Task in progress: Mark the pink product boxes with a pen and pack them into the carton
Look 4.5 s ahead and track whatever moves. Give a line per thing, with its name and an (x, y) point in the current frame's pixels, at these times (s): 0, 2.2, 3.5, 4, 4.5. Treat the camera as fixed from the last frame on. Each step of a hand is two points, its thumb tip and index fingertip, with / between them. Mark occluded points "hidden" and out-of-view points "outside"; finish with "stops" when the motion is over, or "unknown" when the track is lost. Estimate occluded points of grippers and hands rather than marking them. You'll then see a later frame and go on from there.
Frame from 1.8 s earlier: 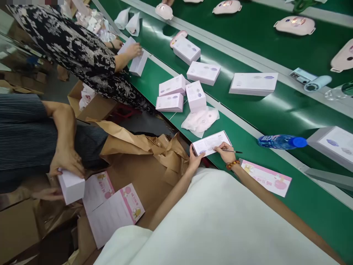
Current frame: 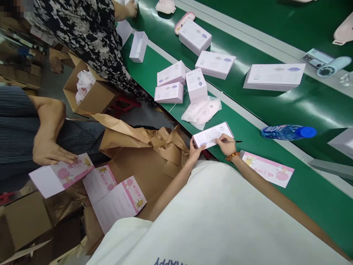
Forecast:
black pen: (232, 141) (248, 157) (236, 143) (233, 143) (233, 143)
pale pink product box: (213, 136) (150, 63) stops
pale pink product box: (62, 174) (62, 174) (213, 143) (214, 143) hidden
left hand: (207, 145)/(193, 137) (192, 122)/(190, 118) (207, 152)/(197, 140) (207, 151)/(198, 140) unknown
right hand: (216, 133)/(217, 138) (238, 155)/(241, 152) (215, 141)/(215, 142) (213, 142)/(218, 148) (213, 143)/(222, 150)

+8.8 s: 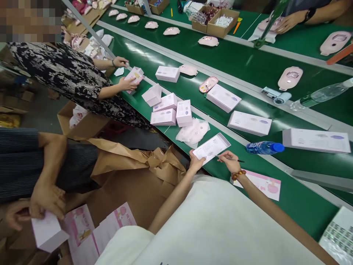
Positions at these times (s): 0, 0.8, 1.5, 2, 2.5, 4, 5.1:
black pen: (234, 160) (234, 152) (233, 152) (235, 152) (231, 152) (242, 167) (229, 162)
pale pink product box: (211, 149) (213, 147) (214, 147) (214, 147) (210, 149) (145, 92) (145, 92)
pale pink product box: (49, 232) (49, 232) (49, 232) (49, 232) (49, 232) (49, 232) (212, 152)
left hand: (207, 159)/(195, 150) (209, 157)/(197, 148) (210, 157)/(198, 149) (210, 157)/(197, 148) (208, 158)/(192, 149) (199, 158)/(195, 156) (205, 158)/(196, 153)
right hand: (218, 151)/(218, 154) (218, 147)/(218, 149) (218, 147)/(218, 149) (222, 146)/(220, 149) (224, 143)/(225, 146) (234, 153)/(228, 159) (213, 155)/(214, 157)

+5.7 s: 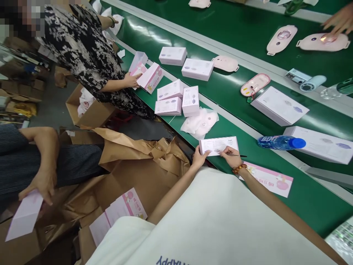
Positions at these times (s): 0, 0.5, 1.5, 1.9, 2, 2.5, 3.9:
black pen: (236, 155) (235, 156) (260, 159) (252, 160) (251, 157) (250, 158) (267, 178)
pale pink product box: (219, 146) (219, 146) (211, 149) (160, 108) (156, 101) (156, 85) (156, 85)
pink printed box lid: (268, 179) (268, 179) (268, 179) (268, 179) (268, 179) (268, 179) (244, 165)
left hand: (211, 151)/(201, 145) (210, 151)/(201, 145) (200, 156)/(190, 145) (157, 115)/(161, 117) (152, 107)/(159, 110) (168, 107)/(164, 106) (222, 165)/(221, 153)
right hand: (218, 148)/(220, 152) (218, 148)/(220, 152) (240, 143)/(240, 148) (239, 149)/(240, 151) (236, 148)/(237, 151) (235, 148)/(235, 151) (260, 168)/(261, 166)

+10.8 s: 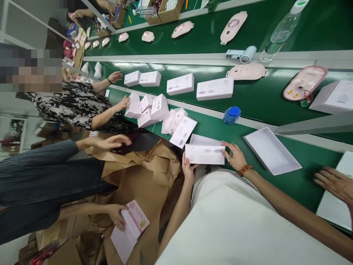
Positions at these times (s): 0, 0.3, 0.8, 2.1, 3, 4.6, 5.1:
black pen: (231, 153) (227, 151) (240, 152) (246, 153) (245, 153) (237, 161) (231, 157)
pale pink product box: (205, 154) (205, 145) (220, 152) (222, 153) (221, 152) (174, 126) (133, 109)
pale pink box lid: (206, 141) (206, 155) hidden (226, 143) (225, 143) (187, 111) (139, 109)
left hand: (186, 155)/(186, 150) (186, 144)/(186, 141) (206, 154)/(203, 150) (212, 157)/(204, 153) (212, 157)/(204, 153) (153, 141)/(158, 135) (130, 108)/(137, 110)
right hand: (221, 149)/(220, 148) (222, 146)/(220, 143) (237, 146)/(230, 147) (229, 148)/(232, 151) (228, 147)/(231, 150) (222, 151)/(226, 156) (218, 148)/(222, 153)

